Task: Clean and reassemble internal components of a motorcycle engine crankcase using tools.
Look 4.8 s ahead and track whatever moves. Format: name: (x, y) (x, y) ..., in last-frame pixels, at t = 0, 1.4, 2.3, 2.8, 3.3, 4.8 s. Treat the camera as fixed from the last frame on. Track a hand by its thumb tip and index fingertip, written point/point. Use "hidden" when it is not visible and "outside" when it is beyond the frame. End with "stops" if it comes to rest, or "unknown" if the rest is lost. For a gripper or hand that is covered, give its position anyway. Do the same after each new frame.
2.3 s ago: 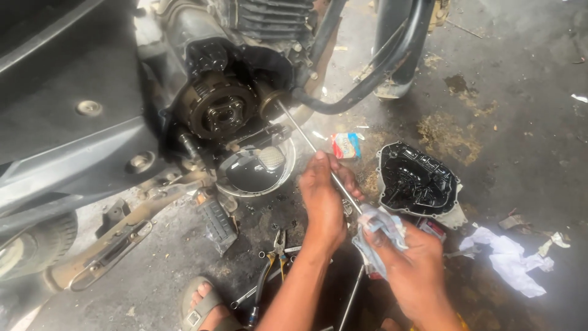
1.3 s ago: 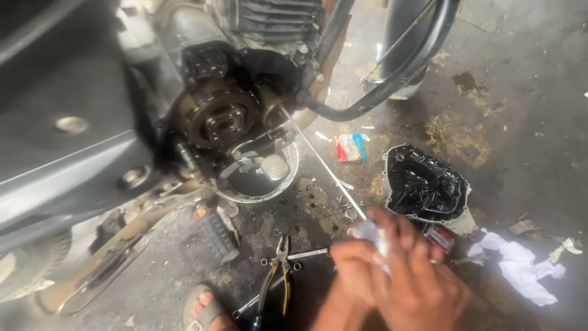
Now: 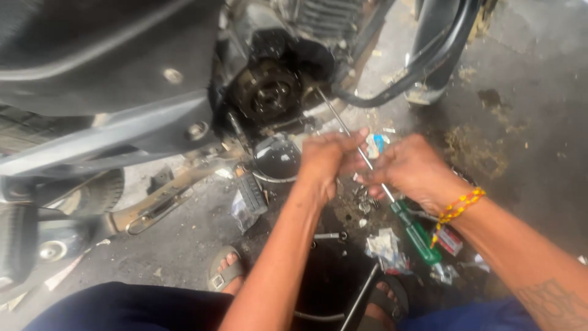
long green-handled screwdriver: (377, 177) (374, 188) (376, 182) (375, 185) (375, 188) (385, 197)
left hand: (362, 132)/(359, 144) (352, 130)/(359, 131) (352, 126)/(356, 128) (347, 123)/(356, 124) (344, 120)/(356, 118) (315, 124)/(322, 122)
right hand: (365, 177)/(371, 180) (364, 184)/(369, 192) (366, 189)/(377, 191) (366, 183)/(368, 188) (367, 181)/(365, 189) (375, 197)/(382, 209)

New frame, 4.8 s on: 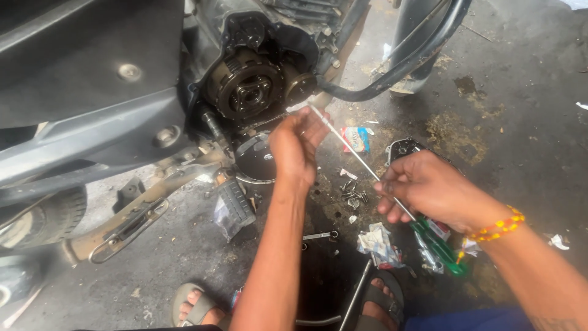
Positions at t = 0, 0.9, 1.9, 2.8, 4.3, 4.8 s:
long green-handled screwdriver: (384, 187) (358, 185) (357, 188) (360, 181) (357, 182) (355, 184)
left hand: (305, 113)/(312, 111) (310, 114)/(315, 112) (318, 120)/(320, 121) (318, 119)/(328, 117) (288, 109)/(303, 103) (291, 106)/(301, 102)
right hand: (374, 188)/(381, 200) (350, 180)/(348, 189) (347, 179)/(349, 190) (349, 188)/(359, 187) (343, 178)/(347, 186) (343, 180)/(346, 187)

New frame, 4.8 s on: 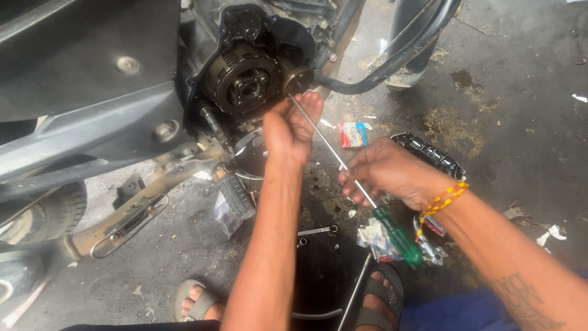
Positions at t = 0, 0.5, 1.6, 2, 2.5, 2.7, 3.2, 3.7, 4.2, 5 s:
long green-handled screwdriver: (354, 179) (353, 186) (373, 167) (371, 168) (372, 169) (369, 169) (373, 160) stops
left hand: (287, 101)/(298, 98) (287, 97)/(297, 97) (327, 103)/(334, 101) (327, 103)/(332, 103) (329, 104)/(334, 104) (327, 102)/(332, 104) (335, 107)/(339, 108) stops
right hand: (342, 176)/(345, 182) (340, 178)/(342, 182) (363, 152)/(356, 155) (361, 152)/(353, 157) (362, 151)/(352, 158) (368, 156)/(354, 161) (361, 164)/(366, 162) (360, 166)/(369, 170) stops

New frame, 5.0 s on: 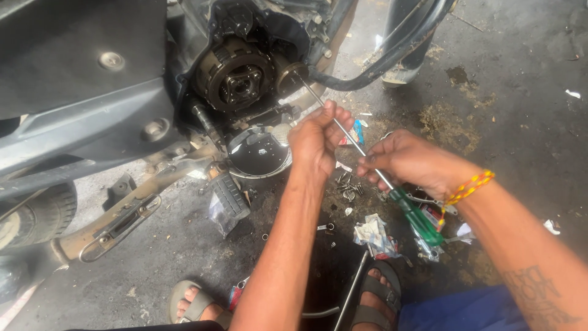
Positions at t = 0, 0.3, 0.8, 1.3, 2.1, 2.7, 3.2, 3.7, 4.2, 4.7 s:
long green-handled screwdriver: (369, 160) (371, 160) (372, 160) (368, 160) (368, 165) (370, 164) (373, 167) (369, 169) (384, 158) (344, 231)
left hand: (331, 104)/(334, 105) (331, 102)/(336, 103) (331, 101)/(338, 101) (328, 101)/(338, 100) (329, 103)/(339, 101) (305, 92)/(318, 86) (304, 83)/(311, 81) (305, 85)/(312, 82) (303, 100)/(312, 101) (268, 135)/(279, 142)
right hand: (359, 165)/(366, 172) (361, 169)/(372, 172) (361, 166)/(373, 170) (360, 162)/(368, 170) (358, 165)/(366, 170) (360, 157)/(360, 163) (357, 157)/(360, 162) (353, 162)/(362, 164) (382, 169)/(384, 177) (336, 222)/(342, 223)

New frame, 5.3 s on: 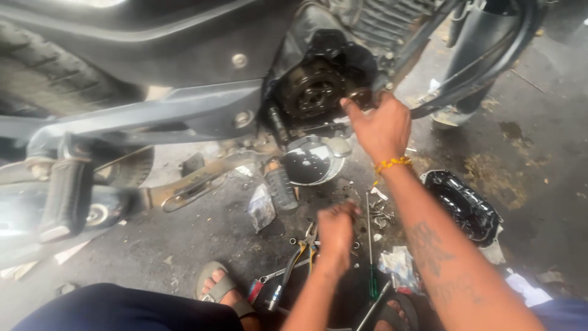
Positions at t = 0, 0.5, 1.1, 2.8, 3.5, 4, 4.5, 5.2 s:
round metal oil filter cap: (362, 99) (367, 93) (362, 112) (336, 144) (343, 153) (442, 193) (445, 206) (445, 206)
left hand: (347, 201)/(357, 207) (349, 225)/(351, 239) (352, 234)/(351, 245) unknown
right hand: (343, 101)/(372, 99) (346, 92)/(369, 95) (347, 116)/(361, 116) (323, 153)/(339, 133) (328, 156)/(342, 148) (426, 193)/(453, 192) (417, 189)/(417, 193) (417, 211)/(409, 212)

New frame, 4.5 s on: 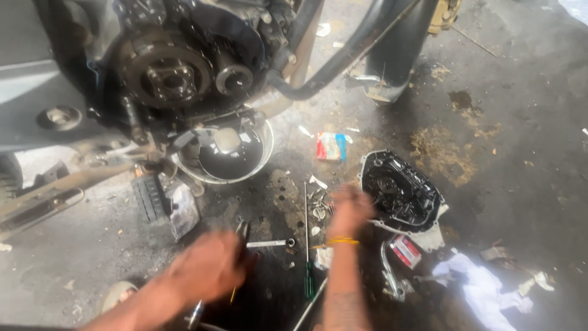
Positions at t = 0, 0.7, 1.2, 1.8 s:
crumpled dirty rag: (323, 258) (323, 258) (323, 258) (344, 193)
left hand: (243, 271)/(233, 264) (275, 252)/(269, 247) (224, 320)/(208, 296) (165, 282)/(141, 256)
right hand: (348, 184)/(350, 188) (360, 205)/(351, 207) (347, 228)/(357, 229) (350, 159)/(367, 175)

